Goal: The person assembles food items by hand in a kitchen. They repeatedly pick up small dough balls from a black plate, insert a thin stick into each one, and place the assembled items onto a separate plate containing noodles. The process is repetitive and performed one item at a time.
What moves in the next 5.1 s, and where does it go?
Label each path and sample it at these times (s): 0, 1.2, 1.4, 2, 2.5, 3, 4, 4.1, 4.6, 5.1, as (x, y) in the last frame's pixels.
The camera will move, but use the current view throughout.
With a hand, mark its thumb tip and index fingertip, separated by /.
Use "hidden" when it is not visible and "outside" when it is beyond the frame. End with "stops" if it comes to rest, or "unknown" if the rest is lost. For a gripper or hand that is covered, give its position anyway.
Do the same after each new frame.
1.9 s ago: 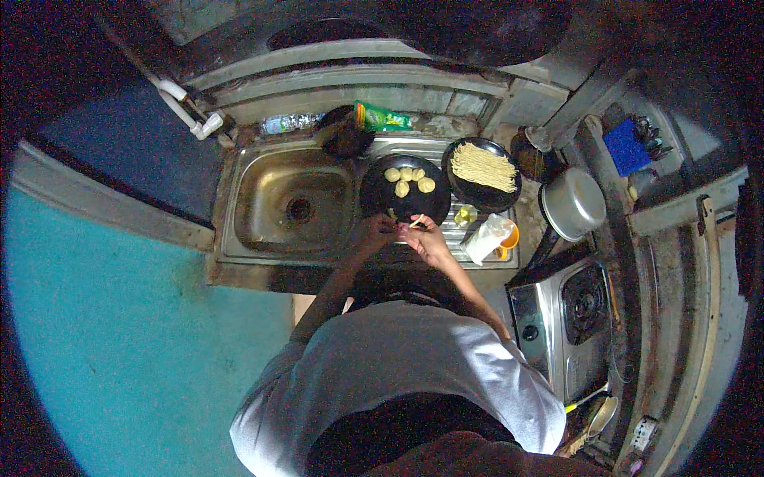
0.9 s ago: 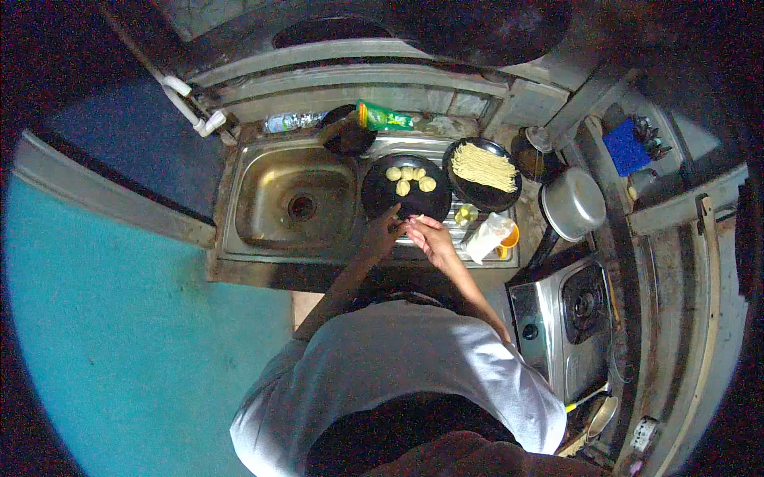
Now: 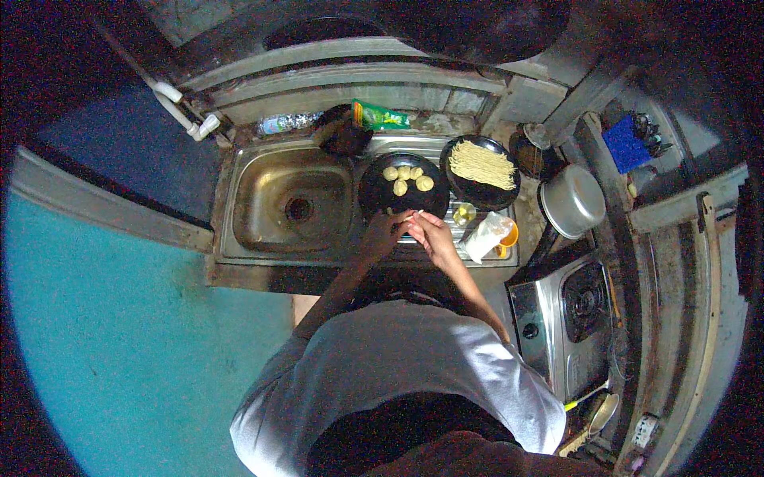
left hand: (411, 227)/(410, 214) (411, 229)/(409, 228) (412, 232)/(408, 232) (397, 223)/(403, 222) (404, 232)/(403, 219) (405, 226)/(406, 225) (405, 220)/(407, 222) (406, 221)/(409, 222) (401, 226)/(402, 215) (404, 233)/(400, 213)

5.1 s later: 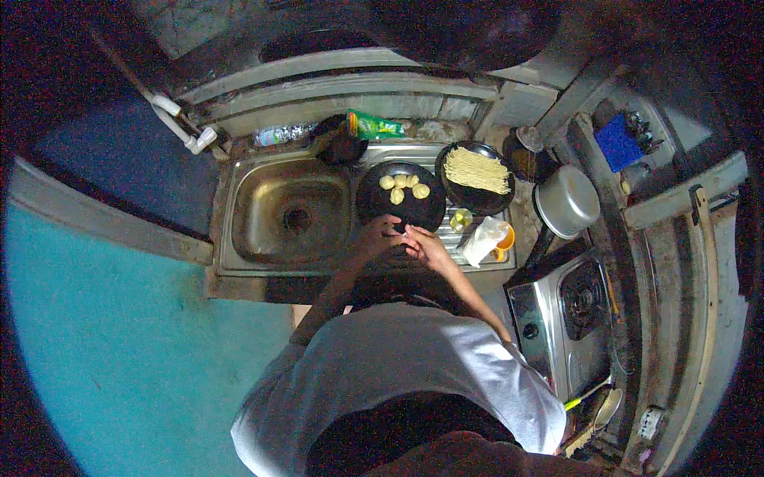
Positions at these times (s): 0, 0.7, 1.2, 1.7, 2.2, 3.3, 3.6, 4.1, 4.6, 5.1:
thin dough strand: hidden (408, 224) (417, 222) (420, 227) (418, 220) (415, 216) (449, 193) (462, 168) (474, 190) (470, 191)
left hand: (401, 240)/(397, 220) (398, 237)/(397, 227) (404, 235)/(402, 227) (406, 243)/(401, 233) (410, 235)/(406, 228) (385, 212)/(405, 222) (377, 226)/(388, 225) (371, 231)/(381, 229) (379, 230)/(388, 228) (372, 230)/(381, 227)
right hand: (410, 228)/(406, 228) (410, 232)/(409, 218) (413, 233)/(420, 211) (421, 227)/(427, 215) (419, 225)/(421, 213) (426, 215)/(425, 211) (466, 178)/(463, 175) (485, 157)/(485, 159) (512, 192)/(517, 194) (511, 191)/(513, 193)

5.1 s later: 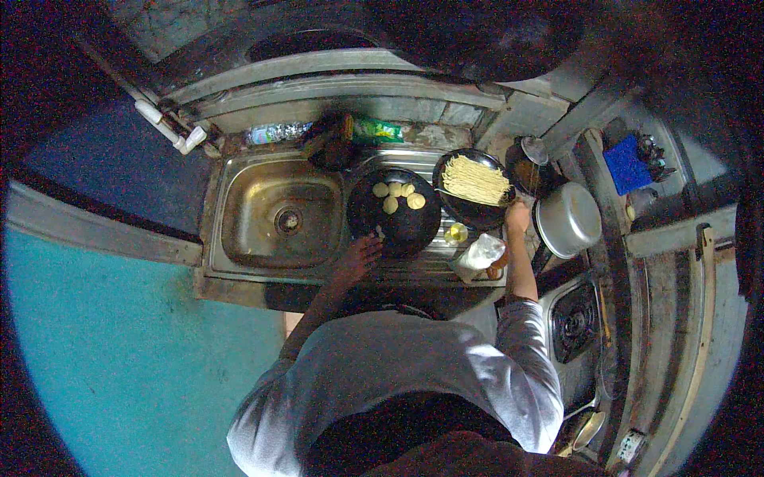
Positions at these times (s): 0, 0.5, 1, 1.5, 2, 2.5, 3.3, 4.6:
left hand: (365, 238)/(375, 235) (395, 209)/(390, 204) (433, 194)/(429, 186) (433, 194)/(430, 190) (446, 184)/(441, 181) (440, 179)/(436, 177) (440, 183)/(436, 176) (341, 245)/(339, 244)
right hand: (512, 204)/(514, 206) (504, 206)/(509, 207) (503, 211)/(508, 211) (499, 203)/(506, 203) (508, 207)/(511, 205) (508, 206)/(511, 205) (508, 208)/(510, 206) (390, 239)/(387, 232)

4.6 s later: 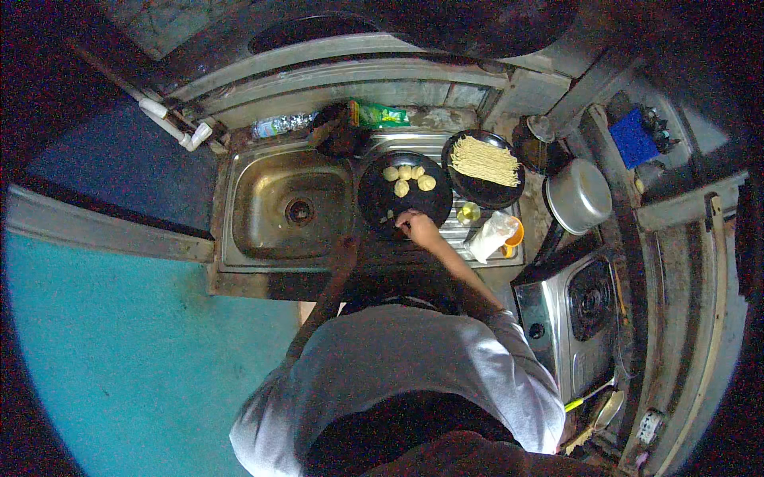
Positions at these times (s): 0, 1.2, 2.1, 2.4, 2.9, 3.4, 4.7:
left hand: (357, 238)/(354, 237) (394, 198)/(404, 196) (376, 187)/(389, 185) (382, 195)/(393, 196) (404, 227)/(409, 229) (403, 238)/(400, 229) (406, 240)/(407, 229)
right hand: (404, 229)/(401, 222) (401, 223)/(399, 214) (385, 224)/(384, 207) (393, 230)/(392, 222) (417, 215)/(413, 216) (419, 214)/(415, 210) (409, 236)/(406, 237)

